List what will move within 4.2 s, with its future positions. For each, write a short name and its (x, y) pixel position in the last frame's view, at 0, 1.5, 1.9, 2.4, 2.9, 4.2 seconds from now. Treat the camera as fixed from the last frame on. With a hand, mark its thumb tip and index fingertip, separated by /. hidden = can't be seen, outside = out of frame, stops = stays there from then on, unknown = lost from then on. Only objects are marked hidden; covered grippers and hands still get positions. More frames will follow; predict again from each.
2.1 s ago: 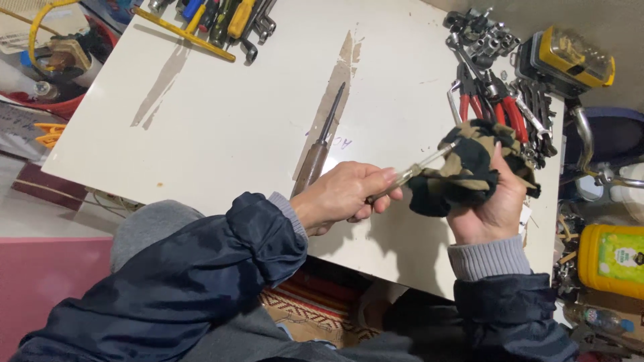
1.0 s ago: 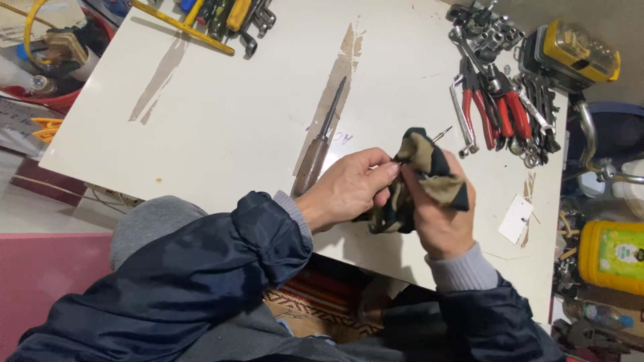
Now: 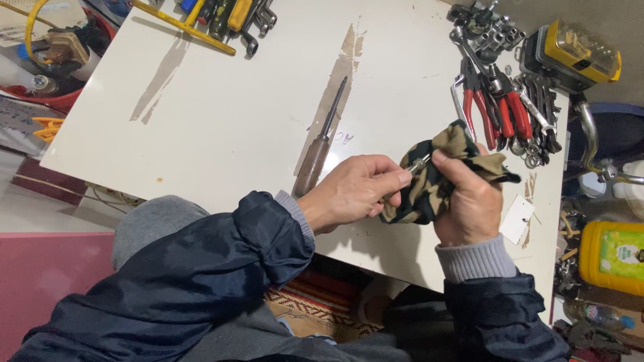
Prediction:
camouflage cloth rag: (443, 173) (430, 180) (443, 173) (468, 167) (438, 179) (440, 181)
left hand: (407, 173)/(408, 184) (403, 181)/(397, 182) (411, 174)/(414, 192) (398, 179)/(396, 189) (409, 186)/(401, 188) (412, 182)/(404, 175)
right hand: (430, 154)/(446, 142) (423, 159)/(441, 146) (446, 147)/(464, 135) (498, 141)/(501, 130) (453, 144)/(447, 134) (459, 152)/(451, 137)

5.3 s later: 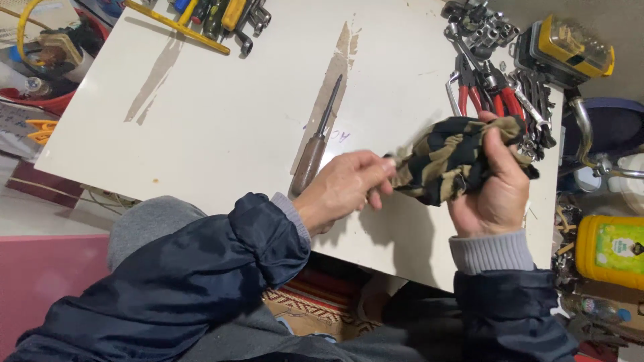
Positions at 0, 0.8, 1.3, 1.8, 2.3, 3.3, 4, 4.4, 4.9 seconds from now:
small clear-handled tester screwdriver: hidden (394, 127) (399, 135) (407, 154) (401, 165) (422, 160) (412, 167) (416, 173) (410, 167)
camouflage cloth rag: (455, 159) (426, 163) (429, 177) (421, 160) (409, 167) (413, 170) (416, 173) (414, 180) (441, 169)
left hand: (392, 166)/(394, 180) (390, 141)/(384, 151) (395, 147)/(392, 154) (399, 163)/(397, 165) (413, 176)/(401, 162) (414, 171)/(404, 159) (416, 178)/(405, 163) (410, 175)/(414, 185) (400, 172)/(404, 186)
right hand: (492, 131)/(485, 117) (472, 170)/(475, 152) (468, 158)/(467, 134) (465, 128)/(465, 123) (429, 147)/(437, 140) (446, 144)/(434, 148) (445, 147)/(427, 151) (447, 156)/(433, 160) (503, 136)/(477, 131)

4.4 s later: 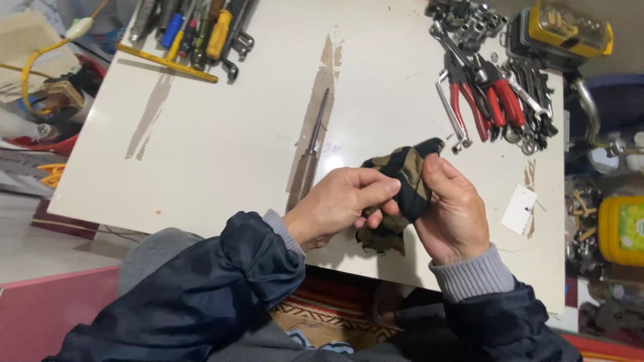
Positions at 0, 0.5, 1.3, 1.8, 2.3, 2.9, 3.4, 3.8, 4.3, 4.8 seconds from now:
small clear-handled tester screwdriver: (401, 181) (395, 175) (394, 171) (396, 181) (400, 173) (392, 171) (397, 184) (393, 182) (392, 167) (386, 170)
camouflage cloth rag: (402, 186) (428, 173) (388, 173) (389, 170) (396, 174) (396, 179) (405, 181) (399, 186) (388, 169) (399, 180)
left hand: (394, 184)/(401, 193) (384, 182)/(392, 194) (385, 182)/(390, 194) (383, 182)/(382, 205) (388, 175)/(386, 203) (384, 178)/(387, 186) (388, 188)/(393, 202) (387, 185)/(393, 199) (382, 175)/(391, 195) (381, 171)/(392, 175)
right hand: (432, 159)/(420, 164) (485, 135)/(459, 132) (412, 158)/(404, 162) (408, 177)/(395, 157) (421, 149)/(408, 151) (434, 148)/(395, 150) (437, 139)/(426, 150) (429, 150)/(416, 161) (399, 161)/(388, 165) (404, 159)/(411, 154)

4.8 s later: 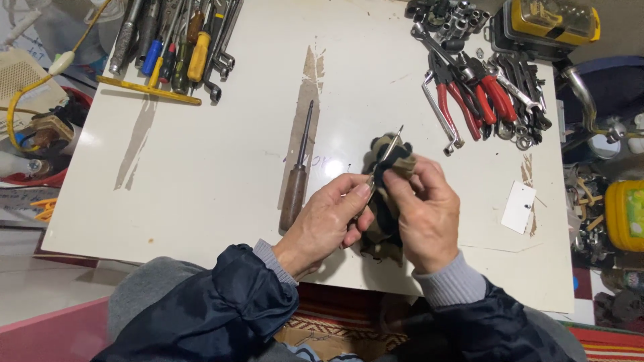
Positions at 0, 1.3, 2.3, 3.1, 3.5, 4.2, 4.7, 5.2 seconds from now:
camouflage cloth rag: (386, 191) (378, 201) (371, 203) (382, 204) (377, 206) (365, 208) (390, 177) (383, 189)
left hand: (367, 183)/(380, 185) (359, 181)/(367, 202) (356, 176)/(366, 197) (367, 184)/(372, 199) (354, 179)/(371, 198) (358, 178)/(366, 194) (357, 181)/(374, 198) (369, 192)/(360, 193)
right hand: (390, 169)/(397, 163) (401, 151)/(396, 147) (388, 168)/(379, 156) (404, 157)/(402, 146) (395, 161)/(390, 150) (379, 176)/(370, 168) (423, 153)/(427, 143) (401, 159)/(417, 147)

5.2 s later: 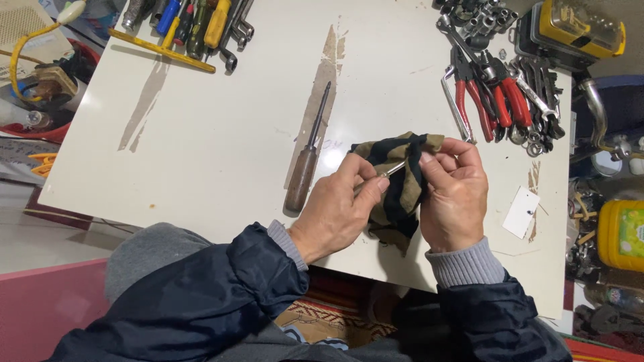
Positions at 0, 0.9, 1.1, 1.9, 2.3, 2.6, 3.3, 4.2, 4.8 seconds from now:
camouflage cloth rag: (396, 179) (399, 183) (401, 184) (408, 184) (406, 188) (401, 188) (409, 174) (399, 188) (400, 188)
left hand: (384, 180)/(374, 181) (382, 180)/(379, 183) (383, 183)/(378, 178) (383, 185)/(383, 194) (382, 188)/(374, 176) (375, 173)/(375, 187) (374, 165)/(374, 186) (376, 165)/(377, 188) (381, 171)/(379, 194)
right hand: (419, 151)/(436, 140) (412, 155)/(419, 146) (411, 155)/(422, 148) (430, 148)/(440, 144) (415, 158)/(424, 149) (417, 165)/(426, 148) (437, 150)/(447, 140) (421, 168)/(426, 164) (411, 187)/(407, 170)

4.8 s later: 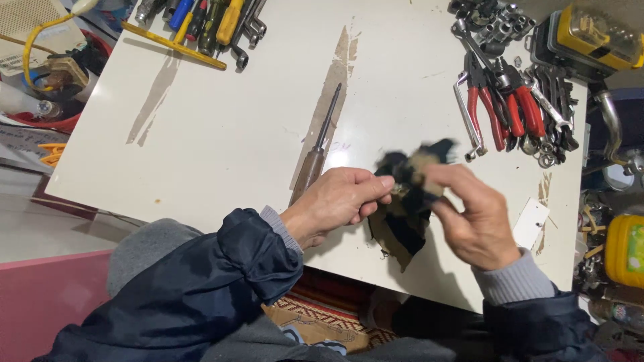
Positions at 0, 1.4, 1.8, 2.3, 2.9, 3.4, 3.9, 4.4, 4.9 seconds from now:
small clear-handled tester screwdriver: (396, 187) (388, 204) (385, 174) (392, 177) (398, 193) (394, 192) (402, 193) (401, 198) (389, 175)
camouflage cloth rag: (409, 196) (397, 249) (416, 196) (409, 192) (403, 180) (402, 175) (417, 176) (412, 189) (424, 182)
left hand: (391, 179)/(387, 202) (388, 191)/(380, 218) (374, 165)/(380, 191) (385, 173)/(392, 193) (399, 192)/(400, 206) (393, 186)/(400, 202) (400, 193)/(400, 209) (404, 207)/(395, 213) (390, 182)/(389, 181)
right hand: (420, 196)/(416, 179) (421, 212)/(409, 202) (476, 163)/(476, 160) (440, 162)/(440, 152) (417, 178)/(430, 167) (406, 186)/(415, 173) (436, 170)/(444, 153) (427, 175)/(439, 162) (461, 163)/(462, 149)

